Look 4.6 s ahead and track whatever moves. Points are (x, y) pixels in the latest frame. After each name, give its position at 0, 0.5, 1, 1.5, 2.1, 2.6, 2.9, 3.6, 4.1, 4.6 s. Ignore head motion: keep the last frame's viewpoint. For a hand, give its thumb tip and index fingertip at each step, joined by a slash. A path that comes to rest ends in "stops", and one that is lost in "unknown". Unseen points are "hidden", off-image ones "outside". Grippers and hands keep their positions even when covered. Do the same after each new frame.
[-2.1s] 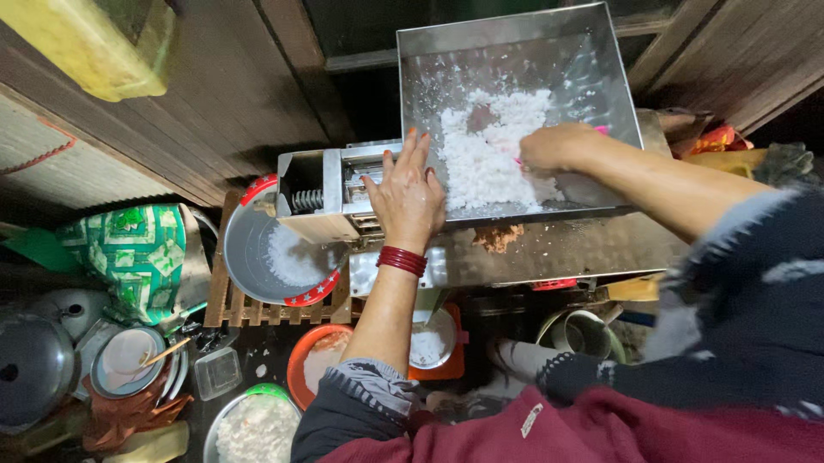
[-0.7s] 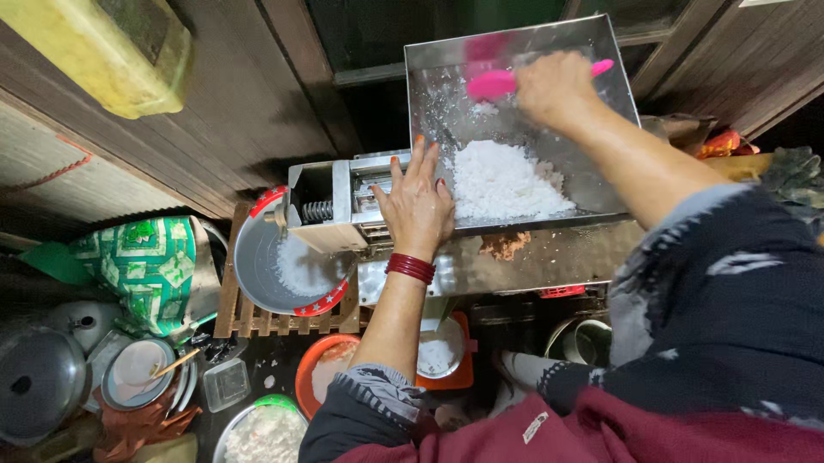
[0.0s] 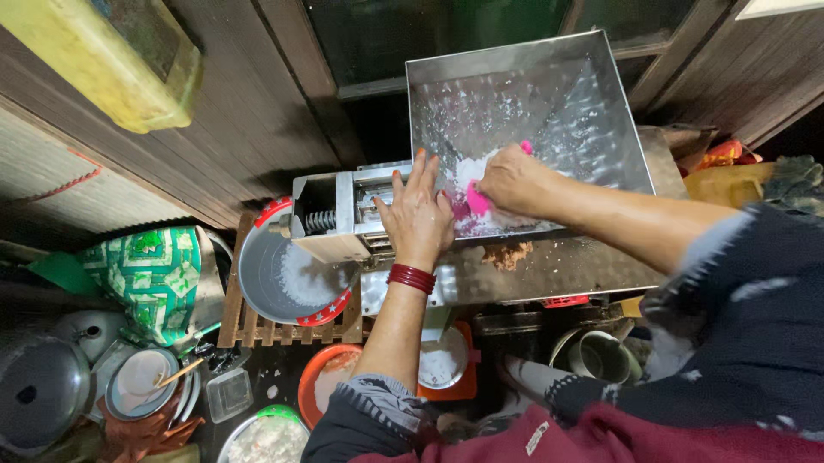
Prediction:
pink plastic rice paddle: (480, 195) (472, 151) (508, 164) (533, 168) (514, 176) (514, 171) (514, 150) (519, 140) (510, 157) (507, 167)
right hand: (489, 187)/(498, 186) (509, 145)/(511, 149) (535, 169)/(539, 166) (559, 174)/(560, 172) (526, 172)/(543, 175) (526, 179)/(530, 176) (541, 156)/(555, 157) (542, 150)/(551, 145) (539, 155)/(550, 155) (531, 162)/(533, 158)

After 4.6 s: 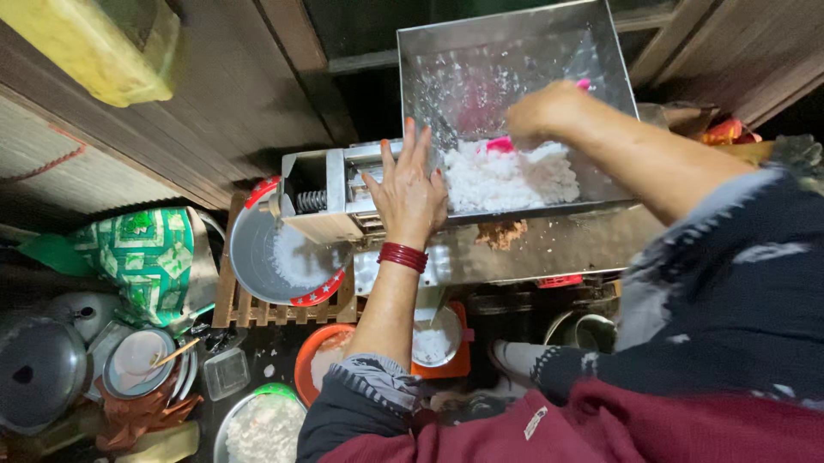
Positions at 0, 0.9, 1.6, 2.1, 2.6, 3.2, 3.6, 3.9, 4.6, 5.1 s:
pink plastic rice paddle: (502, 144) (500, 126) (497, 96) (520, 100) (570, 147) (512, 117) (505, 147) (484, 114) (487, 158) (501, 138)
right hand: (527, 138)/(529, 135) (546, 128)/(532, 128) (530, 118)/(534, 116) (531, 115)/(544, 113) (609, 132)/(611, 137) (547, 117)/(550, 118) (522, 154)/(532, 160) (514, 123)/(524, 125) (525, 135)/(517, 132) (516, 123)/(527, 125)

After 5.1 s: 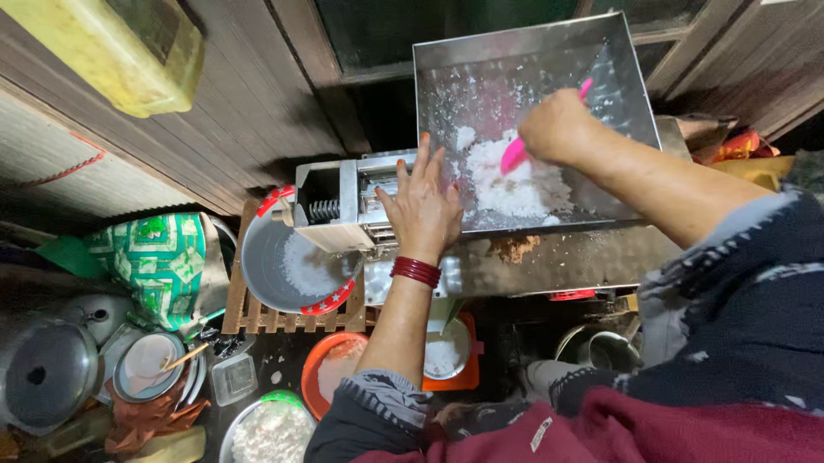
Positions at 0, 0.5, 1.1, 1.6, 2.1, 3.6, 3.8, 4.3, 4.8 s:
pink plastic rice paddle: (516, 153) (509, 159) (532, 139) (511, 175) (498, 158) (524, 133) (510, 157) (490, 189) (498, 148)
right hand: (532, 138)/(543, 140) (539, 152)/(547, 151) (562, 151)/(578, 155) (528, 172)/(538, 173) (521, 163)/(525, 165) (547, 153)/(557, 147) (530, 166)/(534, 168) (507, 176)/(511, 173) (525, 147)/(529, 151)

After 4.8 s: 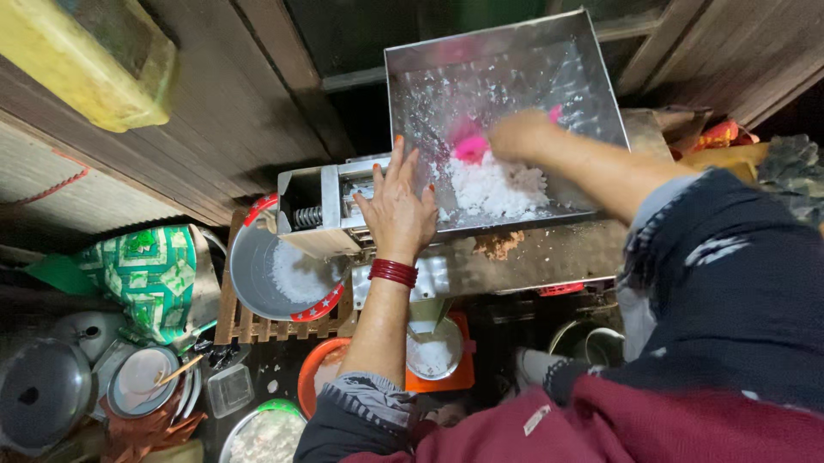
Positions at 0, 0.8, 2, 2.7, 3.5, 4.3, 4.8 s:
pink plastic rice paddle: (475, 147) (503, 182) (495, 159) (477, 175) (497, 168) (464, 138) (493, 154)
right hand: (501, 145)/(506, 148) (520, 176)/(529, 174) (520, 160)/(522, 156) (497, 168)/(509, 169) (524, 157)/(525, 156) (493, 147)/(504, 148) (527, 155)/(536, 156)

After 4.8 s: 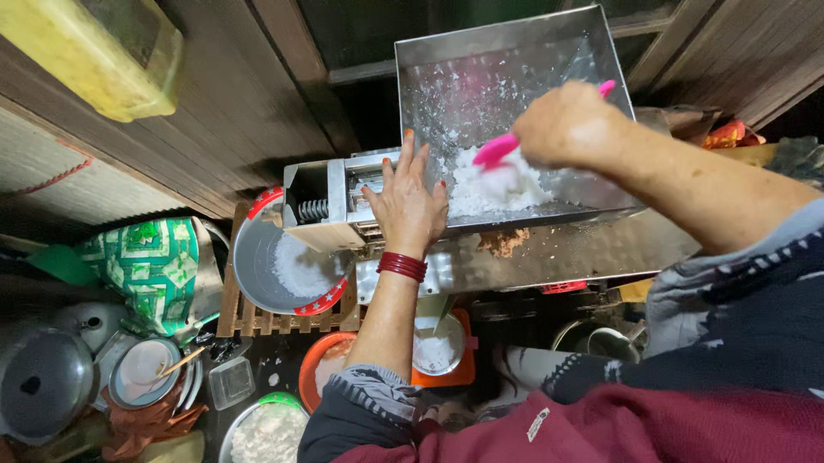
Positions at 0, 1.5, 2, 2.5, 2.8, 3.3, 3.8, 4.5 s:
pink plastic rice paddle: (501, 148) (501, 161) (483, 170) (488, 180) (493, 136) (496, 140) (506, 149) (526, 143)
right hand: (536, 149)/(544, 151) (528, 168)/(527, 161) (497, 156)/(509, 155) (493, 171)/(510, 162) (518, 138)/(521, 138) (528, 134)/(530, 133) (536, 146)/(544, 148) (564, 143)/(570, 143)

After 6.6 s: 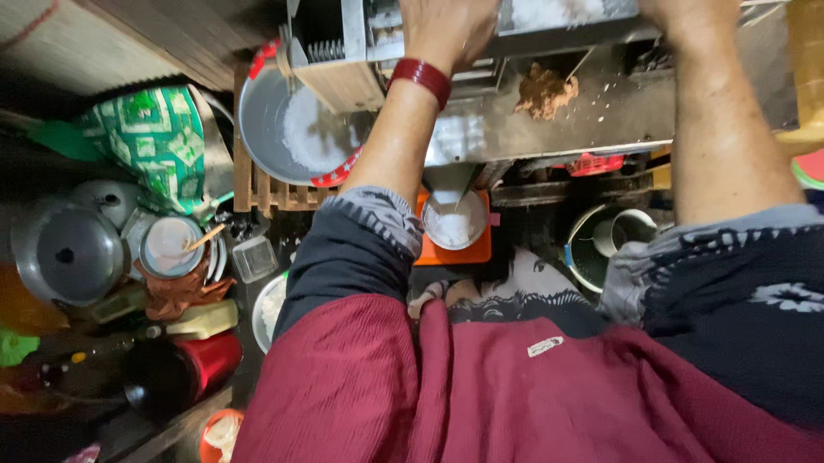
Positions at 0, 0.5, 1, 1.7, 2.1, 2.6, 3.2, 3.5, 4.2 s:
pink plastic rice paddle: hidden outside outside outside outside outside outside outside (529, 16)

